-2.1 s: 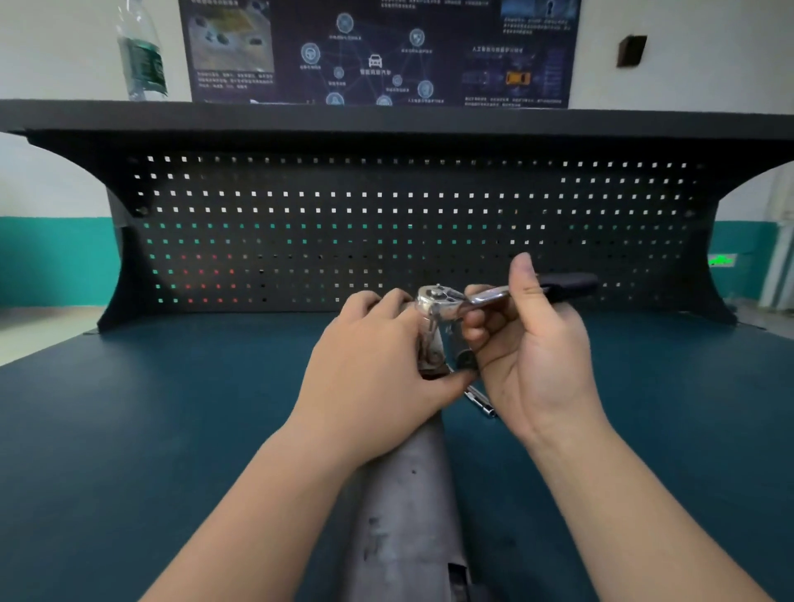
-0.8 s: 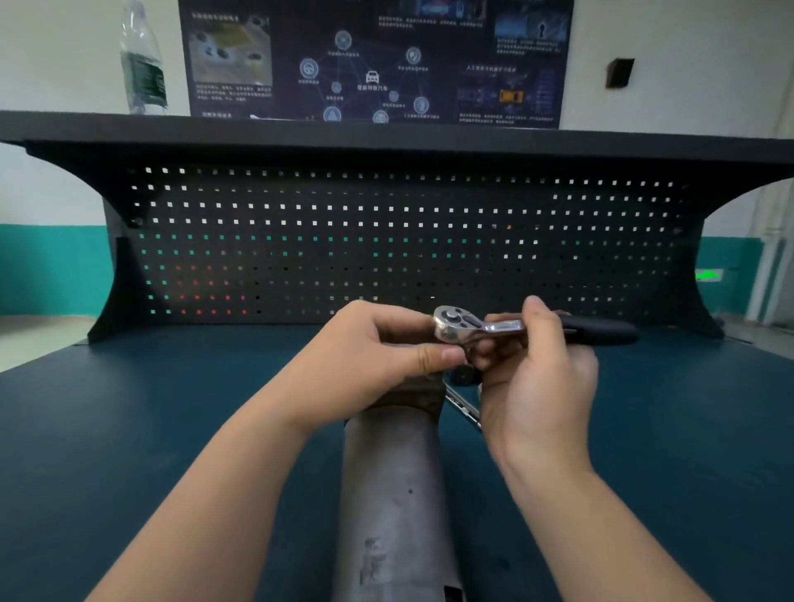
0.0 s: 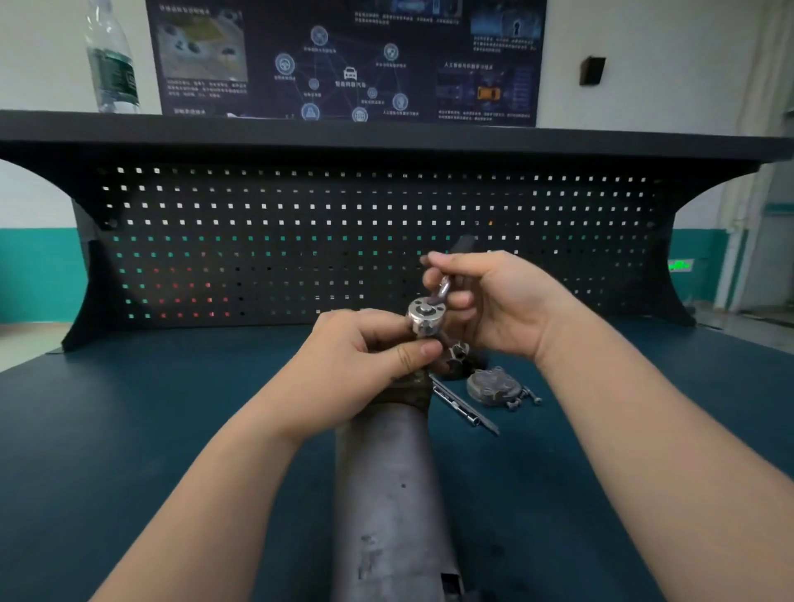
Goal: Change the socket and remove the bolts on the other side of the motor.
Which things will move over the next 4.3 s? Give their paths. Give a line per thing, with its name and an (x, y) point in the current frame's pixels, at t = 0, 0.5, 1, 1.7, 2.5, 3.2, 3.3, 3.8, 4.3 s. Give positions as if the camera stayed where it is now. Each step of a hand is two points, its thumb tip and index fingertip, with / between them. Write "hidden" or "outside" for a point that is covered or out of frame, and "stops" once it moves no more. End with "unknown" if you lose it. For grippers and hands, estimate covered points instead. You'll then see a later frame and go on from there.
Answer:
ratchet wrench with black handle: (447, 283) (516, 348) (493, 294) (493, 298) (503, 309) (505, 302) (506, 304) (497, 382) (523, 329)
left hand: (441, 348)/(453, 351) (421, 349)/(436, 348) (455, 371)/(439, 339) (428, 346)/(445, 340) (460, 346)/(455, 340) (457, 344)/(461, 337) (459, 348)/(460, 341) (443, 344)/(458, 349) (454, 353)/(462, 349)
right hand: (426, 261)/(429, 273) (524, 312)/(511, 336) (488, 262)/(500, 288) (497, 255)/(493, 280) (512, 273)/(503, 302) (513, 261)/(493, 295) (510, 265)/(497, 299) (477, 314)/(501, 371) (506, 289)/(528, 331)

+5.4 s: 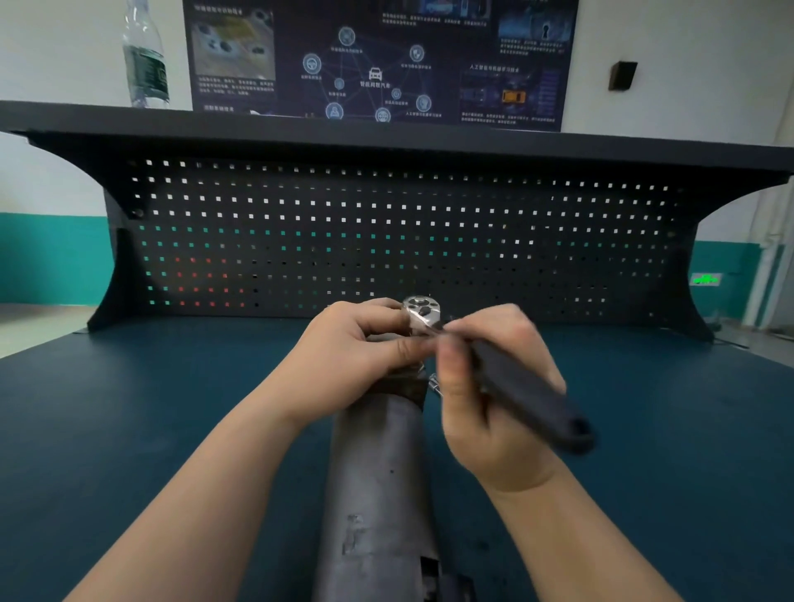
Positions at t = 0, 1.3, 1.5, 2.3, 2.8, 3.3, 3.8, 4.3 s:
ratchet wrench with black handle: (478, 356) (519, 306) (466, 353) (513, 300) (491, 301) (521, 304) (516, 308) (488, 294)
left hand: (443, 352)/(448, 354) (452, 340)/(452, 336) (440, 339)/(442, 357) (436, 343)/(443, 345) (417, 320)/(444, 324) (392, 347)/(438, 338) (423, 337)/(439, 340) (425, 336)/(445, 335)
right hand: (444, 334)/(446, 329) (537, 267)/(507, 301) (444, 319)/(440, 333) (519, 255)/(514, 300) (484, 274)/(503, 299) (518, 274)/(522, 303) (515, 278)/(513, 307) (486, 259)/(498, 294)

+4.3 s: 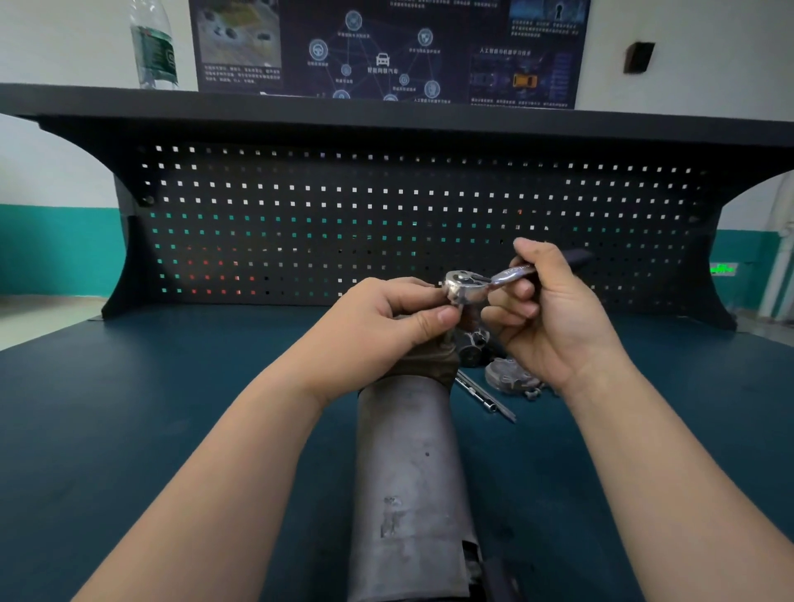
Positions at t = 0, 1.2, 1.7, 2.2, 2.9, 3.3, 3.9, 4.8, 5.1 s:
ratchet wrench with black handle: (515, 273) (548, 343) (567, 311) (552, 295) (565, 307) (575, 311) (542, 292) (547, 293) (502, 357)
left hand: (450, 316)/(470, 316) (471, 327)/(477, 318) (482, 327)/(485, 316) (471, 324)/(485, 315) (479, 325)/(484, 316) (474, 319)/(486, 309) (479, 325)/(489, 315) (472, 326)/(486, 312) (463, 331)/(470, 333)
right hand: (513, 237)/(527, 272) (525, 276)/(525, 336) (568, 255)/(540, 306) (550, 246)/(540, 289) (559, 265)/(547, 305) (573, 256)/(570, 317) (544, 255)/(546, 286) (558, 248)/(549, 285) (458, 300)/(479, 347)

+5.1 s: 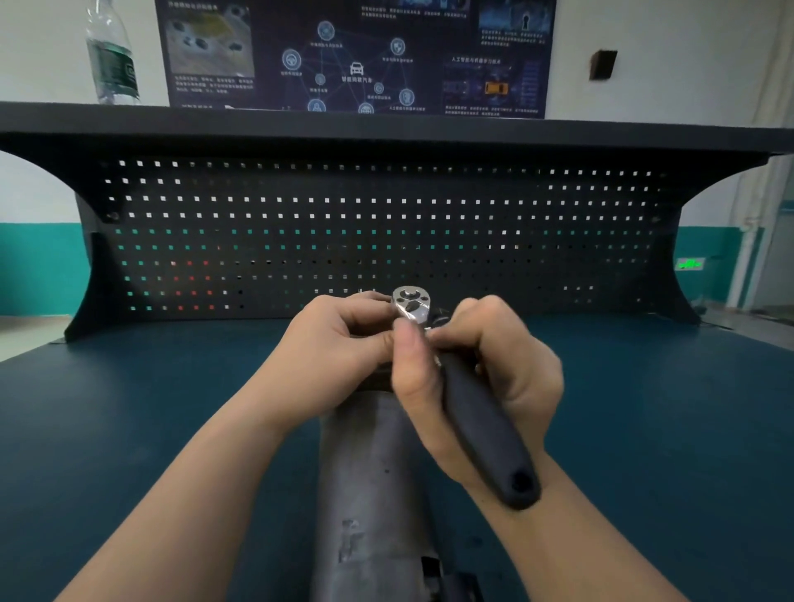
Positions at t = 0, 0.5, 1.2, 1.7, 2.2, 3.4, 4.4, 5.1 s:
ratchet wrench with black handle: (449, 372) (498, 299) (512, 312) (442, 371) (507, 304) (503, 336) (497, 296) (507, 298)
left hand: (422, 344)/(429, 345) (445, 336)/(445, 324) (423, 337)/(440, 322) (428, 337)/(430, 350) (437, 331)/(441, 324) (426, 327)/(432, 331) (435, 332)/(434, 314) (430, 325)/(441, 325)
right hand: (403, 317)/(429, 362) (508, 263)/(503, 295) (495, 274)/(482, 315) (396, 323)/(431, 357) (515, 269)/(519, 302) (483, 285)/(503, 328) (494, 259)/(496, 288) (507, 254)/(504, 294)

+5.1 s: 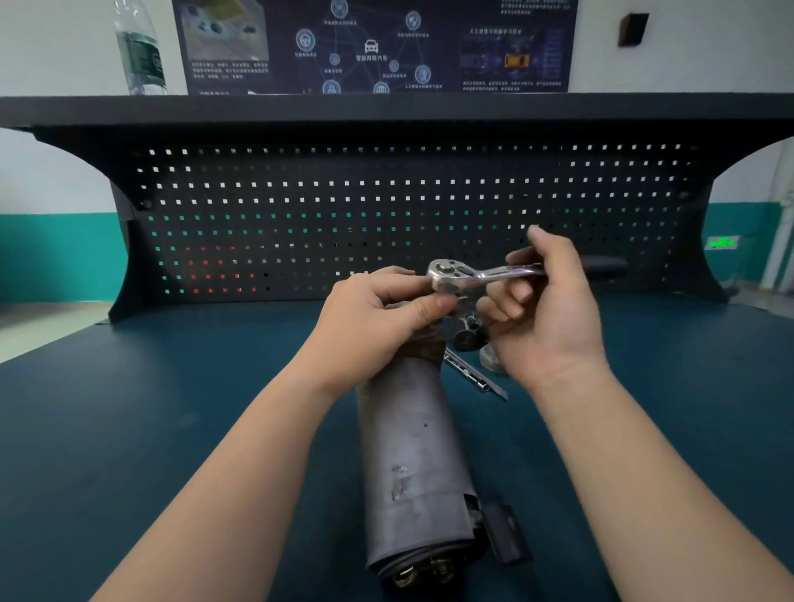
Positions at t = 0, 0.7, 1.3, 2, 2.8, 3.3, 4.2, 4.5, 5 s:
ratchet wrench with black handle: (527, 271) (521, 301) (524, 261) (536, 270) (540, 319) (547, 300) (554, 303) (548, 270) (533, 276)
left hand: (455, 296)/(464, 297) (449, 294)/(459, 287) (453, 294)/(457, 284) (476, 339)/(449, 321) (465, 292)/(475, 294) (464, 300)/(476, 292) (463, 320)/(468, 319) (448, 321)/(461, 312) (461, 323)/(460, 315)
right hand: (528, 228)/(525, 267) (483, 260)/(480, 295) (549, 202)/(505, 249) (526, 236)/(530, 268) (534, 275)/(518, 311) (541, 253)/(533, 300) (536, 262)/(513, 293) (530, 243)/(511, 274) (504, 253)/(520, 281)

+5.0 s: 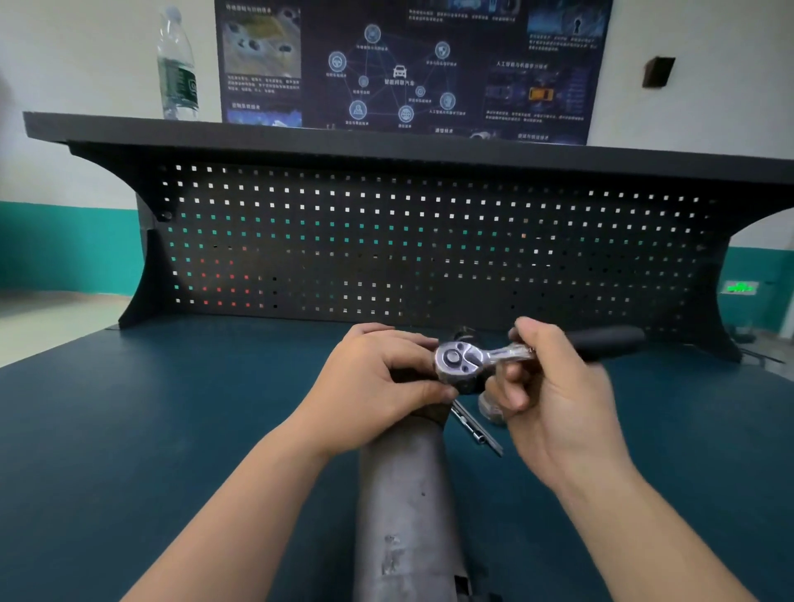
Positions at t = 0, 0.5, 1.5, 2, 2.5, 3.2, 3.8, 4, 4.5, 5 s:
ratchet wrench with black handle: (533, 351) (516, 331) (548, 359) (550, 366) (532, 334) (531, 394) (507, 407) (512, 394) (529, 342) (547, 437)
left hand: (458, 389)/(457, 380) (452, 388)/(451, 379) (458, 362)/(476, 353) (460, 362)/(469, 358) (464, 374)/(478, 354) (465, 391)/(462, 382) (475, 399)/(456, 376) (480, 426)/(454, 377) (464, 420)/(444, 351) (461, 419)/(451, 347)
right hand: (505, 323)/(520, 355) (494, 298)/(510, 331) (543, 333)/(522, 354) (545, 329)/(525, 358) (521, 309)/(517, 335) (519, 338)/(495, 371) (427, 372)/(462, 389) (424, 385)/(454, 392) (457, 340)/(468, 339) (511, 427)/(533, 424)

